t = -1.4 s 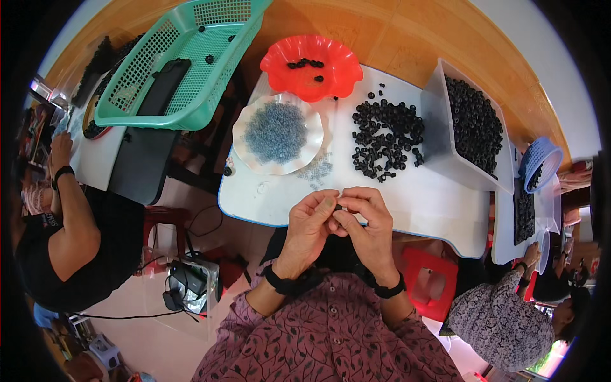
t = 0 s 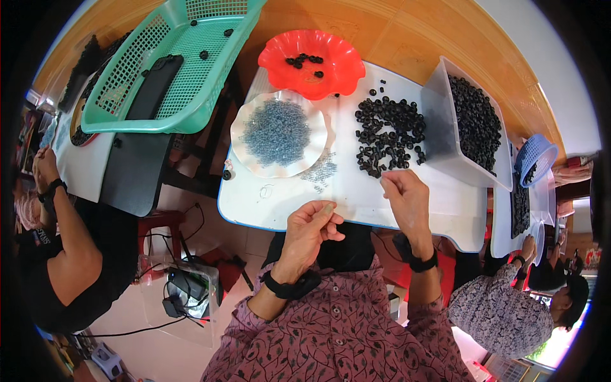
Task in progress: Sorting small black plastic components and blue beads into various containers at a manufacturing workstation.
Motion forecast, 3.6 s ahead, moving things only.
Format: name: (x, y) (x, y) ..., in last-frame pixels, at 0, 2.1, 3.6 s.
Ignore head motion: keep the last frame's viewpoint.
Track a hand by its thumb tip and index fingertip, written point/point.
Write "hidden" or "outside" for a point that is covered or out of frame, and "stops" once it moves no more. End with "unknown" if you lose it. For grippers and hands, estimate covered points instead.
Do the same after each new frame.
left hand: (328, 207)/(336, 205) (353, 200)/(357, 198) (382, 209)/(394, 198)
right hand: (385, 181)/(385, 177) (375, 199)/(376, 198) (411, 177)/(411, 176)

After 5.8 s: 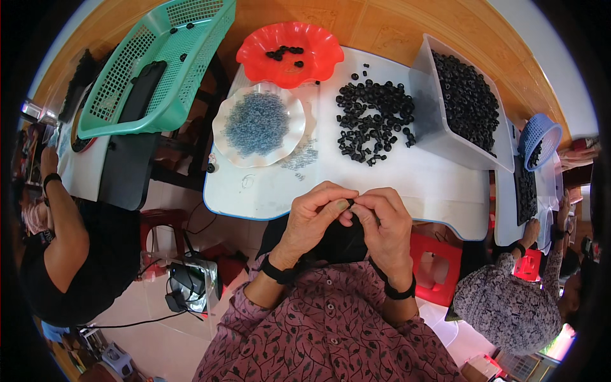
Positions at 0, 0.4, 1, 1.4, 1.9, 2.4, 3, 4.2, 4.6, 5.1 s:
small black plastic plunger: hidden hidden hidden hidden hidden (373, 169) (372, 179) (355, 190) stops
left hand: (344, 202)/(355, 194) (339, 202)/(349, 198) (337, 195)/(348, 192) (335, 191)/(347, 188) (334, 190)/(345, 186) unknown
right hand: (361, 206)/(364, 202) (353, 207)/(356, 206) (354, 202)/(354, 202) (355, 197)/(355, 196) (379, 172)/(379, 167) (375, 171)/(374, 164) (374, 181)/(375, 172) (358, 195)/(356, 185) (357, 198)/(355, 188) (354, 198)/(354, 190)

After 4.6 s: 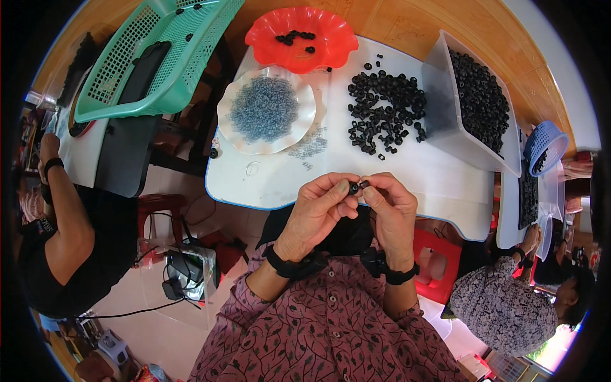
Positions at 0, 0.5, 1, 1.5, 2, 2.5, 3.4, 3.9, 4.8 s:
black plastic cap: (353, 188) (353, 188) (353, 188) (353, 188) (351, 190) (350, 193) hidden hidden (339, 179)
left hand: (342, 182)/(356, 176) (342, 182)/(357, 177) (342, 182)/(356, 176) (343, 186)/(352, 178) (342, 192)/(350, 179) (343, 191)/(353, 184) (343, 188)/(349, 177) (346, 194)/(356, 183) (330, 176)/(347, 168)
right hand: (366, 191)/(365, 181) (363, 191)/(363, 183) (363, 191)/(363, 183) (361, 192)/(364, 184) (361, 193)/(363, 186) (359, 195)/(362, 189) (369, 184)/(370, 174) (337, 182)/(348, 168) (372, 170)/(350, 160)

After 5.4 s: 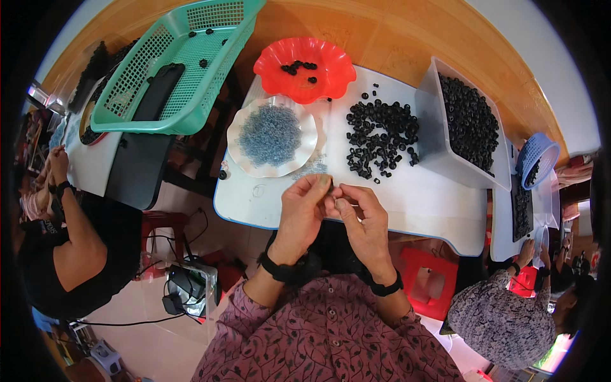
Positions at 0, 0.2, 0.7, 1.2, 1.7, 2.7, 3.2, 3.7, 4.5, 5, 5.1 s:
black plastic cap: (330, 188) (320, 141) (305, 91) hidden hidden hidden hidden hidden hidden hidden hidden
black plastic cap: hidden hidden hidden hidden (380, 176) (344, 214) (343, 221) (343, 225) (338, 213) (341, 214) (343, 220)
left hand: (323, 178)/(332, 180) (312, 131)/(321, 136) (297, 88)/(303, 88) (317, 157)/(329, 156) (331, 194)/(340, 192) (338, 214)/(347, 204) (337, 222)/(345, 212) (337, 225)/(346, 215) (329, 211)/(339, 202) (335, 215)/(341, 206) (335, 220)/(343, 212)
right hand: (341, 203)/(342, 187) (348, 204)/(348, 194) (392, 184)/(390, 179) (387, 180)/(382, 166) (382, 181)/(384, 172) (379, 195)/(377, 188) (374, 186)/(375, 184) (373, 186)/(374, 183) (375, 188)/(377, 179) (375, 189)/(376, 181) (369, 191)/(369, 184)

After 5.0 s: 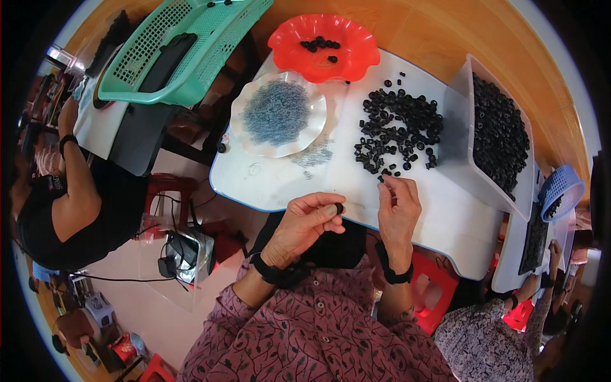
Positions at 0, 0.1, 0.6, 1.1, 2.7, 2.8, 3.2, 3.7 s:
black plastic cap: (339, 208) (338, 215) (321, 231) (314, 219) (324, 202) (323, 201) (320, 197) (326, 196)
tiny metal spring: hidden hidden hidden hidden hidden hidden (348, 183) (330, 193)
left hand: (331, 208)/(341, 199) (330, 214)/(341, 206) (314, 230)/(326, 225) (306, 218)/(319, 212) (315, 197)/(326, 193) (315, 197)/(326, 193) (311, 193)/(326, 186) (318, 195)/(328, 187)
right hand: (383, 187)/(385, 179) (375, 188)/(376, 181) (318, 185)/(320, 176) (331, 185)/(334, 178) (356, 182)/(358, 175) (355, 182)/(358, 175) (352, 188)/(354, 182) (336, 200)/(338, 193)

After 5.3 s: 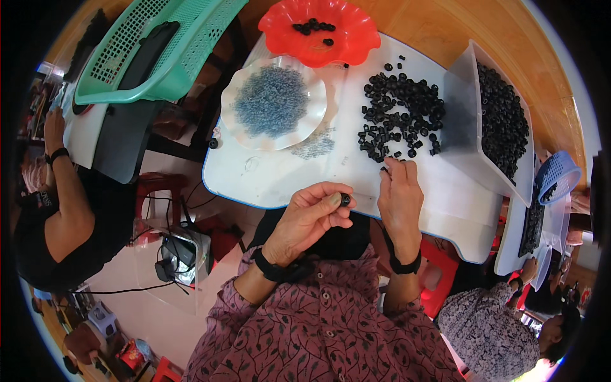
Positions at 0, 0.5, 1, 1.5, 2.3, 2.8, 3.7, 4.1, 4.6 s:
small black plastic plunger: (385, 169) (374, 190) (362, 193) (356, 191) stops
right hand: (388, 173)/(389, 165) (377, 194)/(374, 184) (363, 199)/(364, 189) (362, 196)/(359, 184) (362, 193)/(360, 182) (358, 195)/(359, 185) stops

